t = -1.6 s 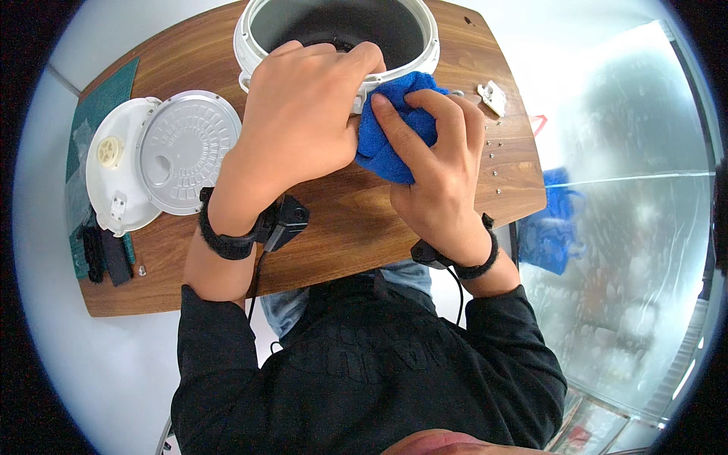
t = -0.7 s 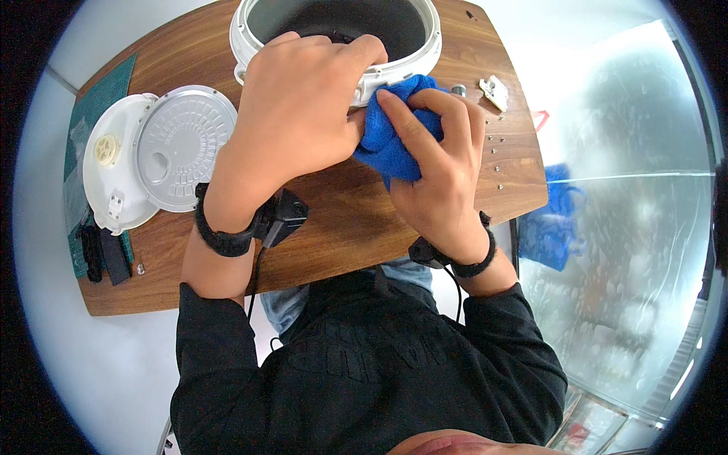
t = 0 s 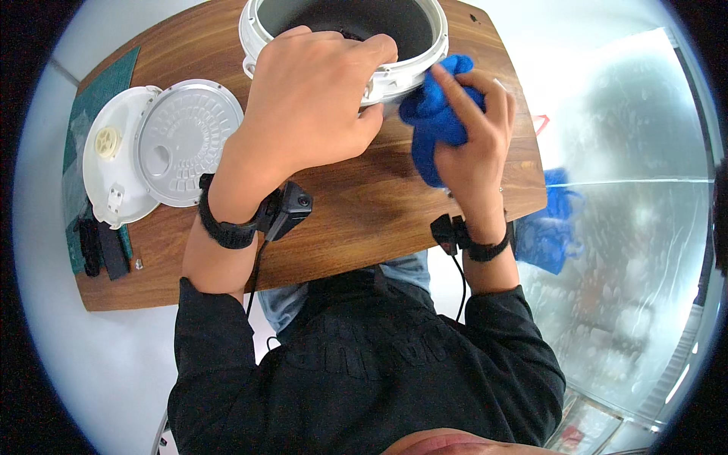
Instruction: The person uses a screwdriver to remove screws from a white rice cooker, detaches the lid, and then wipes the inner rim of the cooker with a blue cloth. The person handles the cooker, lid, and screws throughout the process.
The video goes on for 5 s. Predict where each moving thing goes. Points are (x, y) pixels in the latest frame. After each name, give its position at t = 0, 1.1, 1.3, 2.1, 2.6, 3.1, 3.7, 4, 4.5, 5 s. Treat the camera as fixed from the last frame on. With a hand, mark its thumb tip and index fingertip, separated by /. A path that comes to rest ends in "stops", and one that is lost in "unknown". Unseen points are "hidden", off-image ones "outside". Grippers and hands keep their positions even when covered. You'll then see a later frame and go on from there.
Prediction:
white rice cooker body: (344, 43) (345, 50) (350, 56) (346, 56) (347, 55) (344, 58) (344, 60) (344, 59) (344, 62) (344, 52)
blue cleaning cloth: (440, 114) (424, 121) (465, 113) (462, 105) (447, 113) (428, 129) (440, 127) (431, 129) (431, 128) (453, 107)
left hand: (370, 97)/(381, 69) (379, 102)/(383, 69) (371, 115)/(366, 80) (386, 110)/(386, 79) (374, 111)/(372, 82) (371, 105)/(377, 79) (377, 110)/(378, 81) (377, 110)/(380, 79) (373, 109)/(374, 83) (382, 117)/(385, 81)
right hand: (448, 123)/(430, 70) (428, 137)/(411, 94) (465, 119)/(462, 76) (465, 104)/(453, 59) (454, 126)/(440, 79) (426, 149)/(414, 103) (448, 137)/(438, 94) (438, 150)/(423, 99) (442, 148)/(421, 101) (455, 109)/(448, 66)

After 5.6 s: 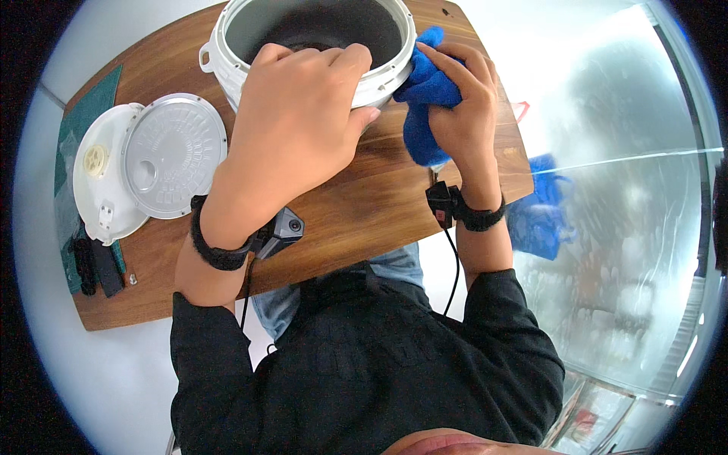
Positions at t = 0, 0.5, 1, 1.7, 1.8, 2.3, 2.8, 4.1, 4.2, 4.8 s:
white rice cooker body: (313, 55) (313, 55) (312, 53) (320, 53) (320, 53) (320, 55) (334, 59) (339, 66) (340, 65) (337, 71)
blue cleaning cloth: (429, 93) (424, 84) (442, 39) (447, 46) (447, 45) (436, 82) (458, 65) (461, 76) (462, 76) (447, 93)
left hand: (365, 108)/(354, 80) (360, 107)/(356, 82) (365, 108)/(352, 83) (364, 102)/(354, 78) (362, 102)/(352, 79) (355, 108)/(361, 66) (320, 103)/(318, 67) (343, 115)/(347, 77) (346, 115)/(350, 77) (357, 107)/(365, 81)
right hand: (435, 93)/(418, 49) (431, 105)/(400, 62) (444, 50)/(418, 21) (442, 46)/(423, 21) (446, 40)/(425, 18) (442, 88)/(403, 59) (462, 62)/(430, 37) (473, 73)/(439, 45) (473, 73)/(438, 45) (452, 93)/(424, 67)

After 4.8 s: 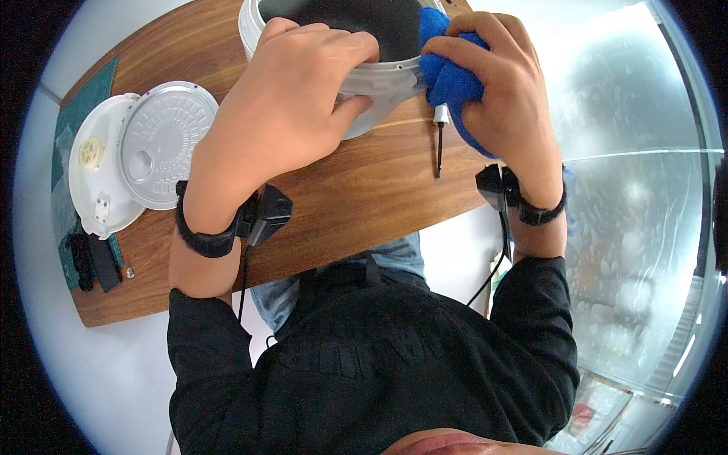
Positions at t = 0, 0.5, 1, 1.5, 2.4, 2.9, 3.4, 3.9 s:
white rice cooker body: (339, 52) (333, 48) (306, 49) (294, 41) (291, 50) (287, 50) (283, 48) (280, 48)
blue cleaning cloth: (454, 77) (479, 86) (413, 96) (411, 85) (416, 83) (410, 83) (412, 72) (401, 82)
left hand: (360, 91)/(369, 63) (304, 93)/(346, 57) (369, 125)/(411, 27) (351, 108)/(354, 46) (323, 97)/(330, 59) (357, 111)/(360, 55) (353, 92)/(346, 55) (342, 90)/(338, 55)
right hand: (459, 77)/(430, 50) (493, 67)/(468, 22) (404, 110)/(388, 68) (407, 102)/(396, 63) (417, 85)/(404, 49) (418, 83)/(402, 48) (415, 72)/(399, 38) (401, 95)/(384, 59)

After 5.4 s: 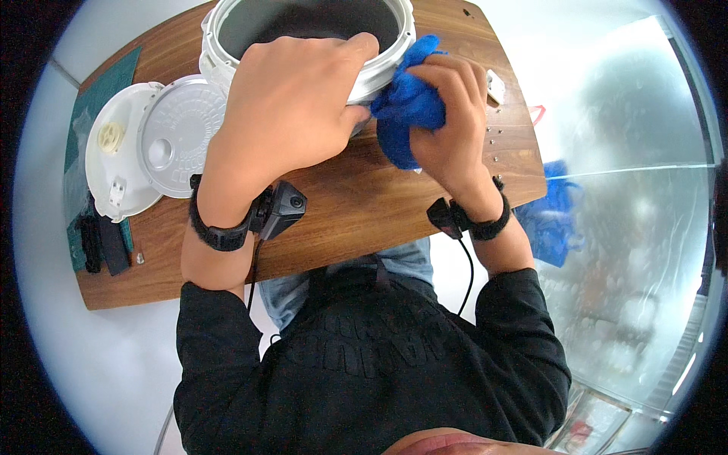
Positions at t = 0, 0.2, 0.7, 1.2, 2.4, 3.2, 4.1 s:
blue cleaning cloth: (407, 102) (394, 107) (438, 68) (432, 67) (451, 64) (449, 66) (443, 113)
left hand: (352, 102)/(360, 63) (348, 101)/(358, 62) (321, 100)/(333, 64) (375, 100)/(363, 71) (372, 97)/(358, 75) (371, 99)/(356, 74) (370, 96)/(351, 72)
right hand: (413, 111)/(405, 73) (396, 127)/(380, 91) (444, 73)/(422, 35) (447, 73)/(406, 40) (462, 64)/(421, 28) (456, 65)/(413, 23) (454, 111)/(440, 50)

